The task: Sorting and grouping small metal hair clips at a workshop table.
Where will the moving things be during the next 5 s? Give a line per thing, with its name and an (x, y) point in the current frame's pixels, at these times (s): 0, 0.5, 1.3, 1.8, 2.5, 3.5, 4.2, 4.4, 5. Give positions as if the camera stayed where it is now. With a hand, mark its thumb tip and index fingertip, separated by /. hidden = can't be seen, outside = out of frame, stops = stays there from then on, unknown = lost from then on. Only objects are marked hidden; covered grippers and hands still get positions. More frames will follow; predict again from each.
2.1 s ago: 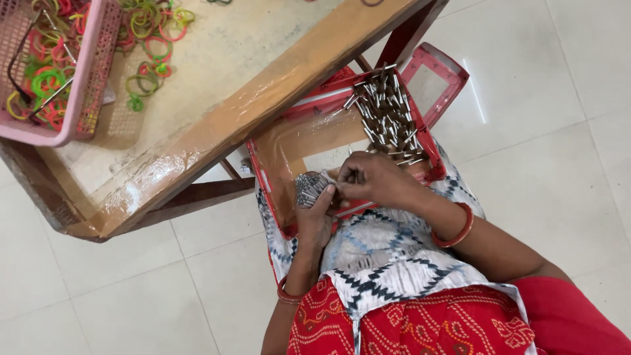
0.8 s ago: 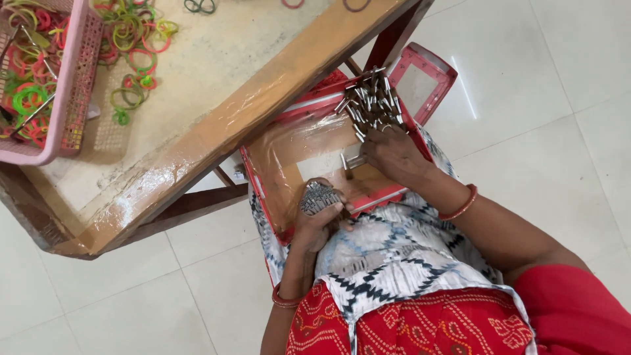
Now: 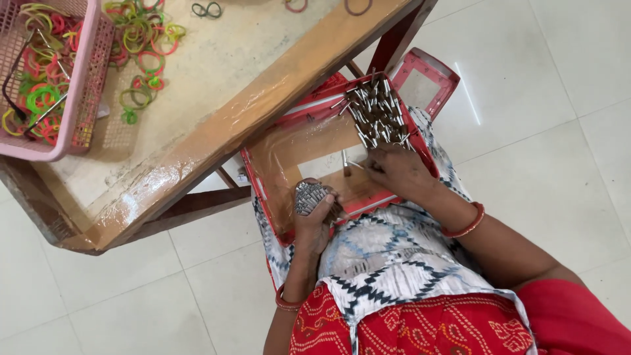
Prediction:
bundle of small metal clips: (314, 198) (314, 200) (315, 199) (330, 194) (340, 192) (327, 189) (328, 187) (326, 191) (323, 189)
shallow red cardboard tray: (338, 158) (338, 158) (341, 161) (345, 154) (359, 151) stops
left hand: (331, 197)/(318, 182) (331, 198)/(319, 184) (334, 200)/(322, 186) (350, 196)/(345, 187) (361, 201)/(349, 182) (345, 189)/(344, 183) (347, 191)/(344, 179) (348, 193)/(339, 178) (340, 191)/(340, 183)
right hand: (372, 171)/(373, 165) (348, 177)/(353, 169) (402, 117)/(412, 98) (418, 125)/(417, 105) (356, 127)/(357, 123) (347, 121)/(343, 115) (340, 216)/(321, 157) (345, 186)/(342, 176) (351, 217)/(336, 189)

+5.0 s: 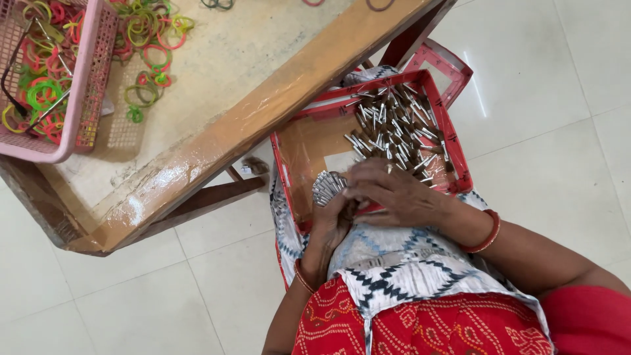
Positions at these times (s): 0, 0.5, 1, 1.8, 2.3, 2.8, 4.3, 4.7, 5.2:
left hand: (347, 190)/(347, 183) (356, 218)/(353, 189) (351, 199)/(338, 177) (342, 189)/(327, 173) (344, 191)/(335, 178) (344, 191)/(331, 173) (348, 211)/(340, 182) (345, 222)/(345, 196) (346, 198)/(336, 173)
right hand: (360, 220)/(346, 192) (353, 229)/(324, 203) (368, 172)/(369, 157) (360, 168)/(362, 156) (351, 149)/(350, 136) (361, 172)/(370, 160) (352, 229)/(317, 199) (349, 227)/(320, 208) (395, 177)/(393, 171)

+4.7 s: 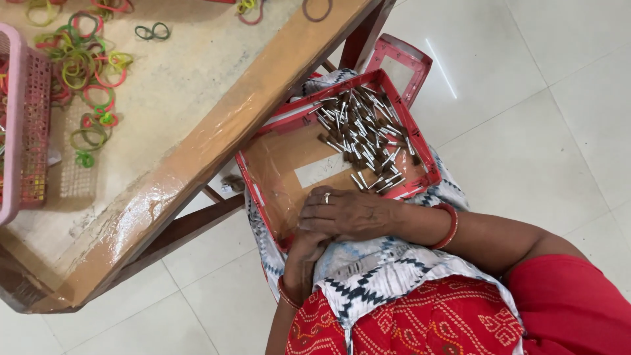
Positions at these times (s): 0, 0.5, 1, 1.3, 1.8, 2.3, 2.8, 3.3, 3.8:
left hand: (331, 229)/(328, 204) (325, 208)/(313, 184) (318, 204)/(305, 187) (316, 205)/(299, 188) (327, 215)/(315, 191) (327, 211)/(317, 190) (322, 199)/(307, 184) (325, 201)/(310, 184) (324, 203)/(312, 187)
right hand: (331, 238)/(300, 223) (372, 181)/(368, 175) (328, 195)/(324, 188) (325, 178)/(328, 170) (327, 236)/(297, 201) (377, 183)/(376, 179) (336, 205)/(332, 194) (364, 191)/(365, 183) (343, 216)/(332, 205)

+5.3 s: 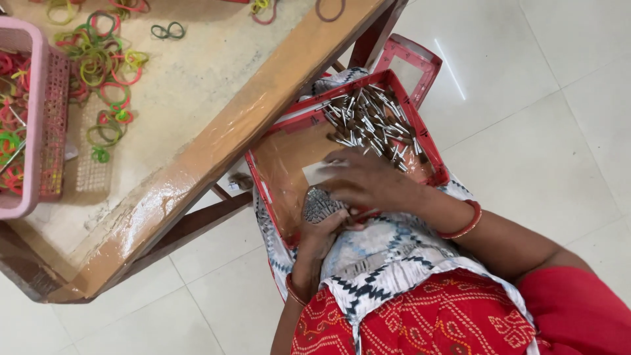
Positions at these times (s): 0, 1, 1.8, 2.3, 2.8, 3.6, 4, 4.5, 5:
bundle of small metal clips: (321, 205) (316, 201) (312, 203) (312, 200) (313, 200) (313, 201) (309, 201) (315, 199) (318, 211)
left hand: (343, 212)/(337, 191) (335, 199)/(334, 194) (329, 201)/(331, 195) (332, 201)/(328, 190) (332, 200)/(329, 189) (333, 200)/(329, 190) (329, 198)/(326, 189) (336, 199)/(329, 190) (344, 217)/(336, 192)
right hand: (338, 201)/(325, 171) (341, 158)/(344, 153) (318, 170)/(313, 161) (342, 156)/(340, 148) (345, 140)/(345, 126) (344, 157)/(345, 150) (341, 169)/(345, 161) (343, 218)/(338, 195) (343, 237)/(305, 211)

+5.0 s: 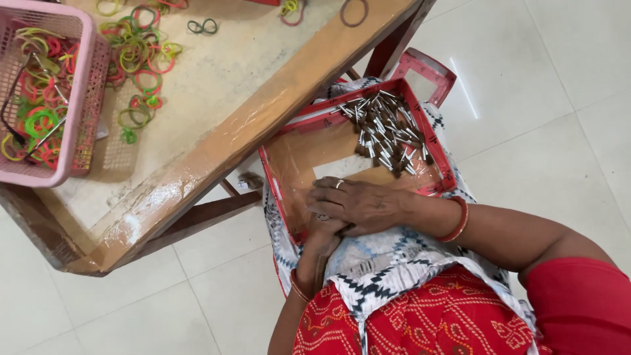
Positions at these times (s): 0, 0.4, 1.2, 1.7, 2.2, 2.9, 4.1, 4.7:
bundle of small metal clips: (323, 210) (325, 207) (329, 200) (325, 198) (320, 197) stops
left hand: (348, 217)/(342, 192) (349, 221)/(347, 197) (347, 204)/(343, 190) (345, 201)/(332, 183) (340, 199)/(340, 193) stops
right hand: (347, 234)/(311, 207) (348, 233)/(317, 213) (363, 155)/(359, 148) (361, 215)/(350, 202) (355, 152)/(359, 142) (354, 161)/(353, 152) (364, 212)/(350, 200) (359, 142)/(347, 129)

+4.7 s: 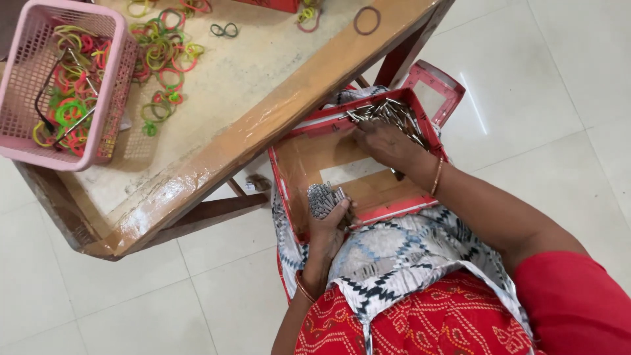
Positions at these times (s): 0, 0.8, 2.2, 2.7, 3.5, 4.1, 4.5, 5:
bundle of small metal clips: (324, 200) (336, 206) (334, 199) (331, 205) (345, 205) (346, 209) (343, 213) (336, 211)
large brown rubber band: (367, 21) (367, 21) (363, 170) (366, 203) hidden hidden hidden hidden
left hand: (346, 202)/(345, 196) (361, 215)/(351, 190) (355, 202)/(352, 193) (354, 214)/(340, 192) (363, 208)/(336, 183) (358, 209)/(323, 174) (365, 210)/(320, 168) (359, 219)/(349, 178)
right hand: (367, 150)/(357, 137) (353, 239)/(314, 204) (369, 156)/(369, 159) (384, 171)/(380, 189) (338, 234)/(327, 186) (348, 229)/(329, 182) (350, 232)/(315, 200) (347, 233)/(315, 198)

